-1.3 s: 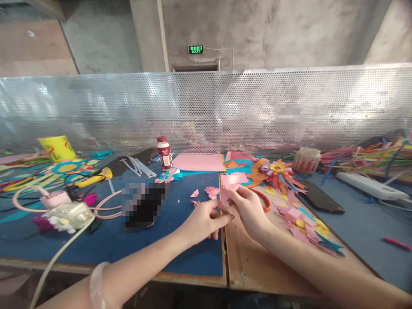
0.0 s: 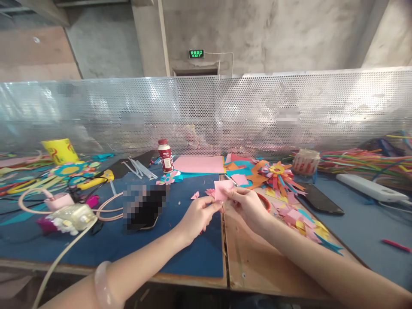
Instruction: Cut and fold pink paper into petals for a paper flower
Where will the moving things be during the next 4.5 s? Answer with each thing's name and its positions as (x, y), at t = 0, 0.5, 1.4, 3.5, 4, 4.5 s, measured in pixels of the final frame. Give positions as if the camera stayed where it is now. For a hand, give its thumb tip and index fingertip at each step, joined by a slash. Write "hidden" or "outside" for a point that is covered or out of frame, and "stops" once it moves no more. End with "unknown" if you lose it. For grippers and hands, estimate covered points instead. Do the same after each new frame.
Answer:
small pink paper piece: (223, 190) (223, 203) (225, 202) (246, 210) (233, 197) (245, 191)
scissors with yellow and red handles: (252, 197) (252, 197) (252, 197) (286, 205) (289, 228) (292, 240)
left hand: (222, 201)/(221, 213) (221, 209)/(211, 217) (209, 191)/(214, 201) (235, 203)/(238, 206) (227, 195)/(223, 184) (238, 201)/(231, 179)
right hand: (227, 190)/(233, 200) (230, 193)/(231, 202) (226, 204)/(234, 210) (294, 222)/(269, 216) (269, 255)/(264, 227) (277, 264)/(264, 241)

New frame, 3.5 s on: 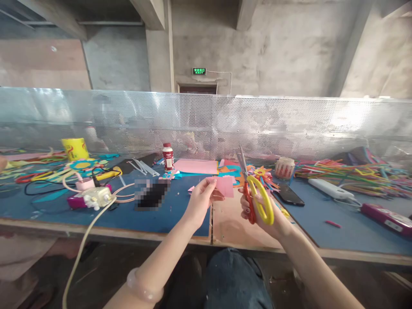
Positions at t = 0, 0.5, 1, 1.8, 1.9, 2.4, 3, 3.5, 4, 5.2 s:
small pink paper piece: (224, 186) (217, 181) (223, 173) (233, 172) (234, 172) (235, 172) (236, 172) (237, 171) (237, 171) (241, 172)
scissors with yellow and red handles: (248, 183) (249, 196) (248, 201) (250, 212) stops
left hand: (217, 181)/(220, 185) (213, 178)/(212, 172) (218, 177)/(215, 166) (233, 179)/(226, 163) (233, 179)/(227, 162) (235, 180)/(228, 163) (236, 180)/(229, 163) (236, 180)/(230, 162) (236, 180)/(230, 162) (238, 179)/(234, 162)
right hand: (253, 194)/(241, 195) (238, 216)/(237, 201) (241, 218)/(236, 210) (246, 238)/(238, 222) (246, 237)/(238, 220) (246, 237)/(238, 219) (248, 238)/(239, 219) (248, 238)/(240, 224) (248, 239)/(242, 231) (244, 235)/(242, 236)

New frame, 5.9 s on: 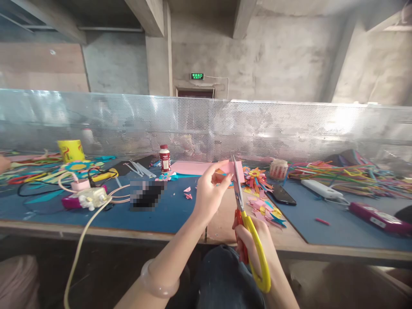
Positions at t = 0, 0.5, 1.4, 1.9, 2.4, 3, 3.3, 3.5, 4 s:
small pink paper piece: (233, 171) (233, 168) (214, 166) (218, 182) (215, 172) (222, 166) (225, 167) stops
scissors with yellow and red handles: (241, 206) (243, 199) (241, 195) (228, 194) (235, 199) (234, 204) stops
left hand: (232, 175)/(229, 163) (233, 169)/(232, 161) (214, 163)/(215, 161) (219, 176)/(221, 174) (216, 168)/(213, 170) (221, 163)/(221, 163) (224, 165)/(224, 163) stops
right hand: (236, 228)/(237, 232) (237, 213)/(239, 223) (225, 214)/(229, 199) (224, 210)/(226, 209) (234, 222)/(225, 211) (220, 221)/(223, 217) stops

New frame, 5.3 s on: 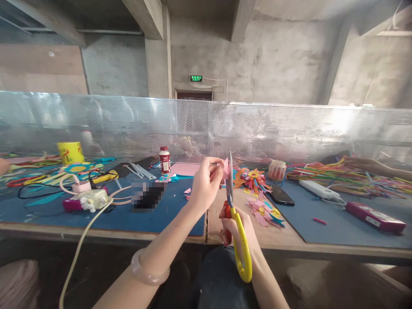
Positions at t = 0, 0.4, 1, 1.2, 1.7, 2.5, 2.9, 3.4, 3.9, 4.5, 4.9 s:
right hand: (223, 221)/(223, 220) (222, 221)/(222, 221) (222, 223)/(222, 223) (222, 222)/(222, 222) (222, 222)/(223, 223) (221, 221)/(223, 227) (221, 222)/(223, 228) (220, 223)/(224, 229) stops

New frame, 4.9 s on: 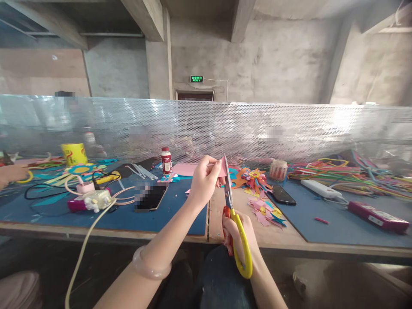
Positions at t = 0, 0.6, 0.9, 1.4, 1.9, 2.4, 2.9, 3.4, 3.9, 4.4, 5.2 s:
small pink paper piece: (222, 167) (212, 170) (198, 181) (207, 187) (206, 181) (208, 181) (211, 182) stops
scissors with yellow and red handles: (230, 206) (252, 190) (239, 176) (224, 189) (226, 195) stops
left hand: (222, 162)/(220, 169) (213, 164)/(213, 169) (198, 175)/(198, 179) (209, 185)/(209, 189) (208, 176)/(209, 176) (209, 178)/(210, 178) (213, 179)/(214, 184) (212, 184)/(214, 181) (207, 181)/(210, 177) (212, 183)/(211, 180) (214, 184)/(213, 185)
right hand: (223, 218)/(228, 229) (244, 194)/(245, 206) (237, 180)/(242, 190) (225, 192)/(230, 188) (227, 182)/(231, 185) (215, 181)/(214, 184) (214, 184)/(214, 185) (219, 180)/(219, 183) (217, 180)/(217, 179) (219, 182)/(217, 182) (214, 183)/(214, 183)

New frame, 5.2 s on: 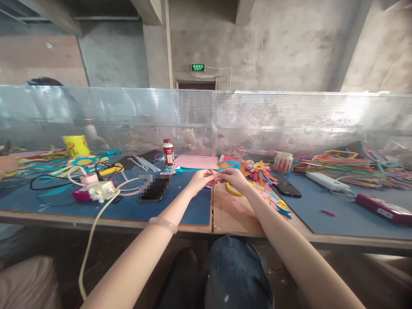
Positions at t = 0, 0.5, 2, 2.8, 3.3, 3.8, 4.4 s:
right hand: (218, 174)/(218, 175) (218, 175)/(218, 175) (220, 174)/(222, 179) (217, 177)/(220, 181) (217, 177)/(216, 178) (219, 174)/(220, 176) (224, 163)/(222, 171)

